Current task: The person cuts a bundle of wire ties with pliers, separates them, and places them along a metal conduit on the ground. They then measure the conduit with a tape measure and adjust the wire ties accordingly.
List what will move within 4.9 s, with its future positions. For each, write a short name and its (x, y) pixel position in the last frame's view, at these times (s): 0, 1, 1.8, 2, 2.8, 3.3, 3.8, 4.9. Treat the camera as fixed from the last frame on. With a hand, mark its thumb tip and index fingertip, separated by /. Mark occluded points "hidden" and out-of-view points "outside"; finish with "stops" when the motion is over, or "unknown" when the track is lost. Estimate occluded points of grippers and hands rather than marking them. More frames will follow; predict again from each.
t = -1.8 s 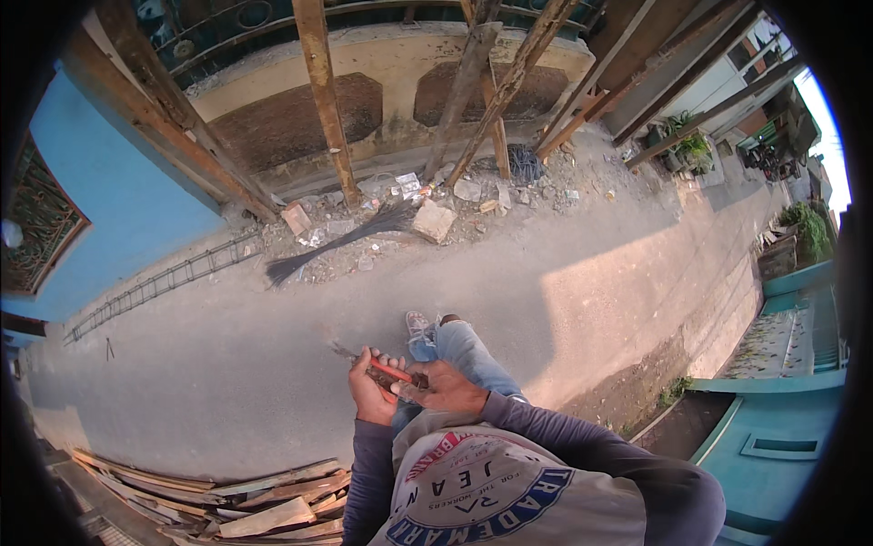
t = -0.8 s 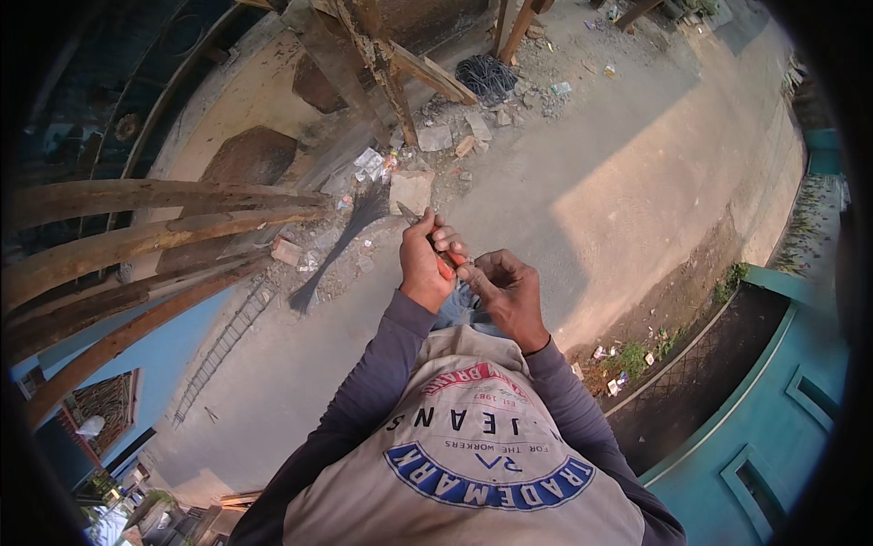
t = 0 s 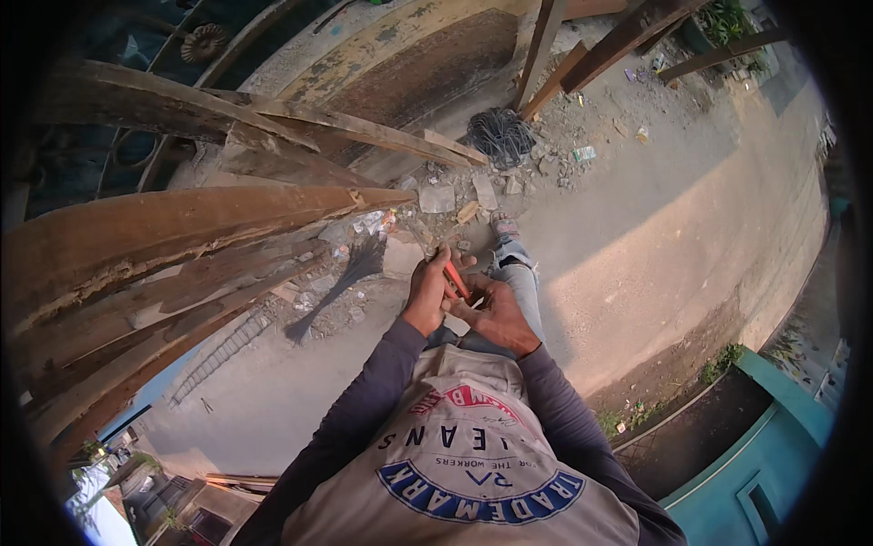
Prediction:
red-handled cutting pliers: (449, 270) (502, 136) (502, 136) (502, 136) hidden hidden hidden hidden
green tape measure with yellow blade: hidden outside (400, 517) (374, 526) (265, 543) (234, 492) (198, 454) (180, 401)
left hand: (448, 242)/(459, 252) outside (436, 459)/(441, 455) (403, 475)/(415, 468) (330, 518)/(333, 513) (249, 480)/(251, 478) (206, 449)/(209, 447) (196, 390)/(198, 388)
right hand: (459, 294)/(461, 294) (568, 251)/(570, 255) (447, 439)/(452, 444) (410, 463)/(419, 464) (241, 437)/(240, 433) (208, 381)/(210, 381) (211, 381)/(213, 379) (267, 503)/(270, 505)

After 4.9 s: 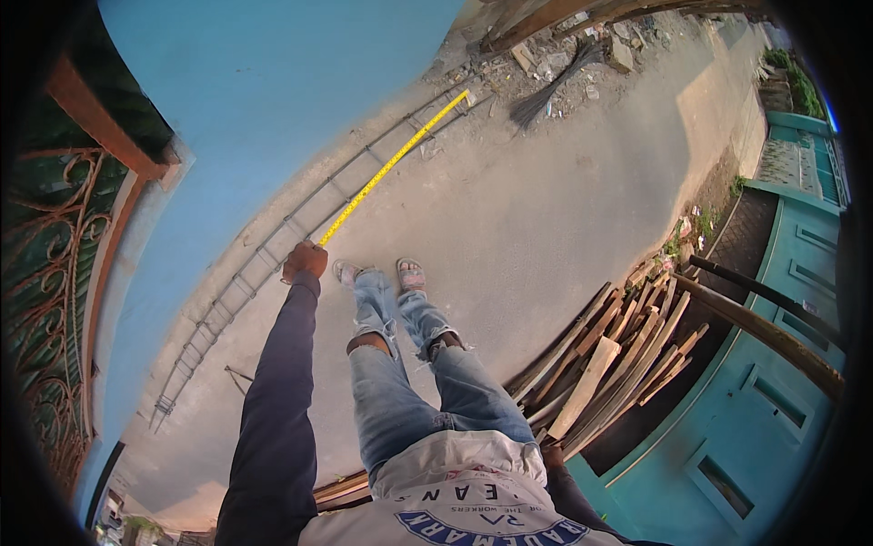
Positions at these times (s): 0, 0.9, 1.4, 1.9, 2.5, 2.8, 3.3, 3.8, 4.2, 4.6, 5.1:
green tape measure with yellow blade: (312, 251) (317, 246) (252, 383) (266, 457) (189, 480) (179, 495) (163, 492) (156, 483) (152, 469) (159, 451) (169, 430)
left hand: (317, 252)/(313, 251) (323, 249)/(315, 245) (257, 383)/(256, 381) (267, 463)/(268, 458) (188, 481)/(190, 478) (178, 496)/(180, 494) (164, 494)/(165, 491) (157, 484)/(158, 482) (153, 472)/(155, 469) (159, 453)/(161, 451) (169, 431)/(170, 429)
right hand: (536, 451)/(538, 454) (521, 472)/(521, 473) (534, 350)/(530, 349) (474, 392)/(477, 391) (360, 414)/(363, 417) (179, 424)/(184, 423) (253, 490)/(257, 492) (196, 476)/(200, 476) (165, 492)/(168, 491) (185, 503)/(187, 503) (190, 480)/(192, 481)

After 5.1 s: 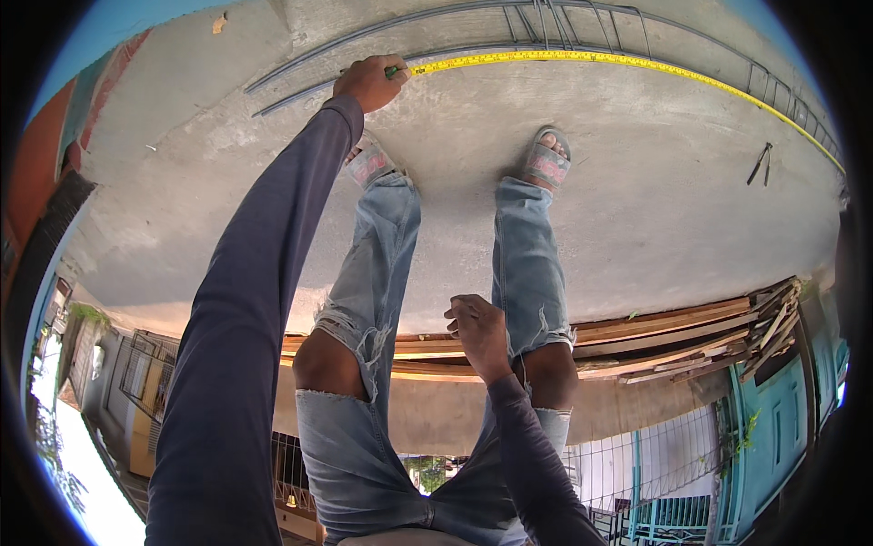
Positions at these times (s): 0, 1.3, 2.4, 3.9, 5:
green tape measure with yellow blade: (394, 72) (396, 80) (385, 82) (384, 94) (381, 92)
rectangular steel wire loop: (630, 30) (630, 30) (627, 31) (762, 87) (762, 87)
rectangular steel wire loop: (606, 26) (606, 26) (606, 26) (652, 40) (710, 59)
left hand: (408, 74)/(401, 71) (407, 77)/(403, 74) (399, 83)/(394, 80) (401, 94)/(394, 90) (396, 92)/(392, 90)
right hand: (457, 304)/(450, 307) (520, 30)/(524, 32) (642, 41)/(642, 42) (664, 43)/(664, 44) (715, 63)/(718, 69)

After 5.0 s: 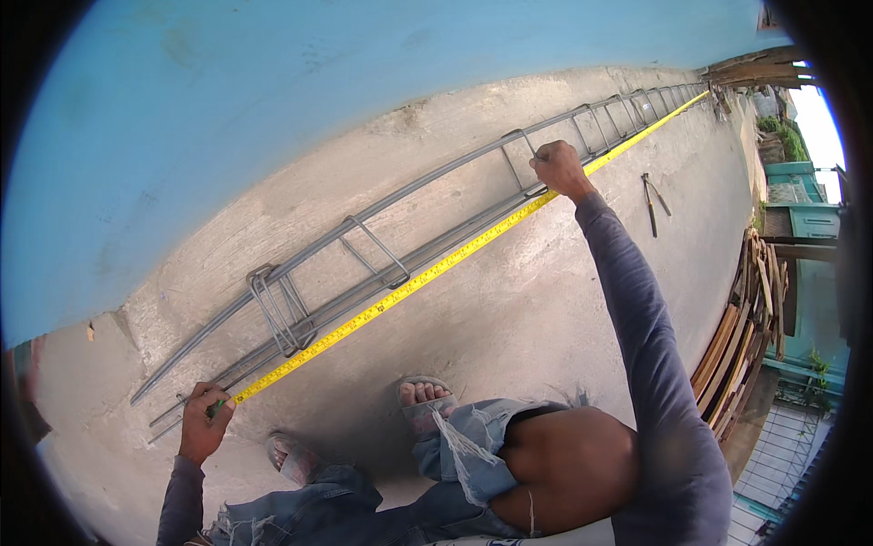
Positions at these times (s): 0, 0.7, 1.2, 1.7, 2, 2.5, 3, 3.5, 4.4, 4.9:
green tape measure with yellow blade: (217, 407) (217, 401) (217, 400) (221, 405) (226, 394) (234, 374) (221, 392) (222, 397) (217, 395) (214, 397)
rectangular steel wire loop: (524, 164) (553, 154) stops
rectangular steel wire loop: (375, 253) (375, 253) (376, 246) (376, 252) (379, 245) (387, 245) (371, 254) (440, 210) (471, 193) (475, 191)
left hand: (230, 405)/(228, 402) (231, 402)/(228, 399) (232, 399)/(230, 394) (236, 404)/(233, 400) (239, 395)/(238, 390) (242, 386)/(240, 379) (232, 393)/(232, 392) stops
right hand: (534, 162)/(542, 165) (566, 149)/(571, 154) (384, 239)/(391, 235) (385, 246)/(393, 246) (381, 239)/(393, 240) (390, 238)/(399, 245) (383, 251)/(397, 259) (450, 201)/(459, 207) (478, 185)/(482, 190) (522, 160)/(529, 170)

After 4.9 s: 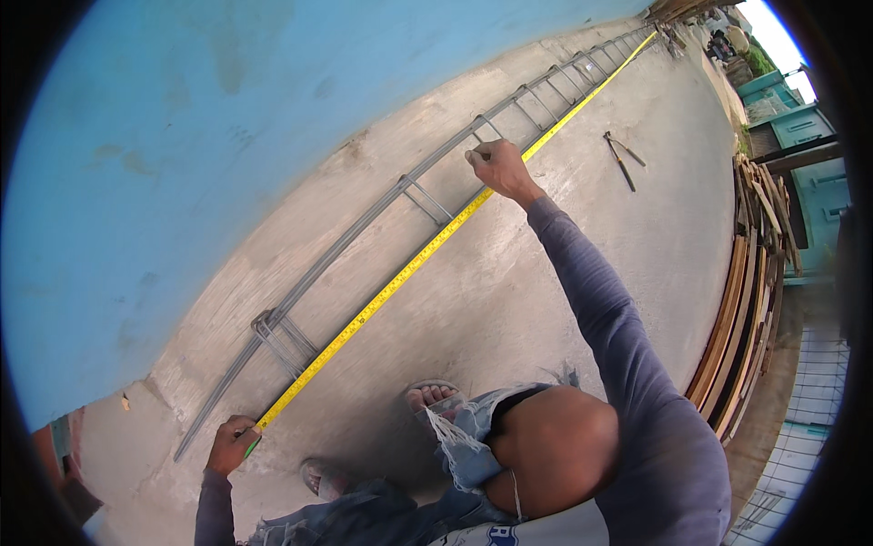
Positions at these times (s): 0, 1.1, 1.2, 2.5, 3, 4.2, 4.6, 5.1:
rectangular steel wire loop: (490, 139) (428, 191) stops
rectangular steel wire loop: hidden hidden hidden (347, 272) (362, 254) (357, 263) stops
right hand: (469, 157)/(479, 164) (393, 238)/(403, 241) (378, 258)/(389, 261) (357, 272)/(380, 267) (375, 253)/(397, 249) (298, 331)/(317, 334) (305, 324)/(320, 327) (303, 310)/(310, 306)

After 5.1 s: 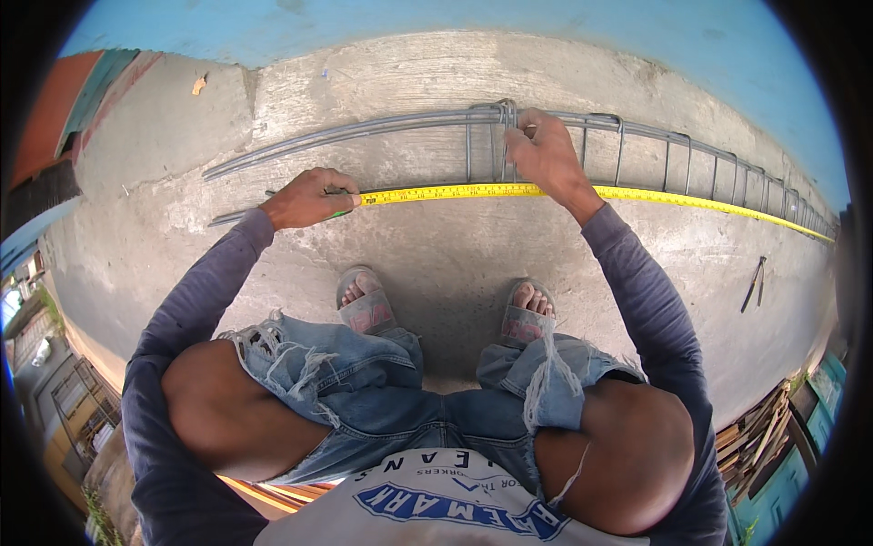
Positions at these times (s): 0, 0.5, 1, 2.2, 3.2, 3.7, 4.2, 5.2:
green tape measure with yellow blade: (338, 203) (340, 203) (343, 200) (342, 202) (345, 199) (349, 199) (350, 196) (190, 228)
rectangular steel wire loop: (516, 139) (522, 142) hidden (603, 146) stops
left hand: (358, 201)/(353, 201) (358, 201)/(352, 201) (359, 200)/(356, 199) (358, 203)/(353, 201) (359, 199)/(356, 197) (362, 202)/(356, 200) (363, 202)/(358, 201) (215, 230)/(210, 245)
right hand: (514, 135)/(518, 137) (536, 147)/(532, 148) (515, 137)/(524, 138) (556, 139)/(562, 151) (547, 131)/(550, 139) (523, 150)/(528, 159) (554, 157)/(554, 155) (740, 219)/(711, 193)

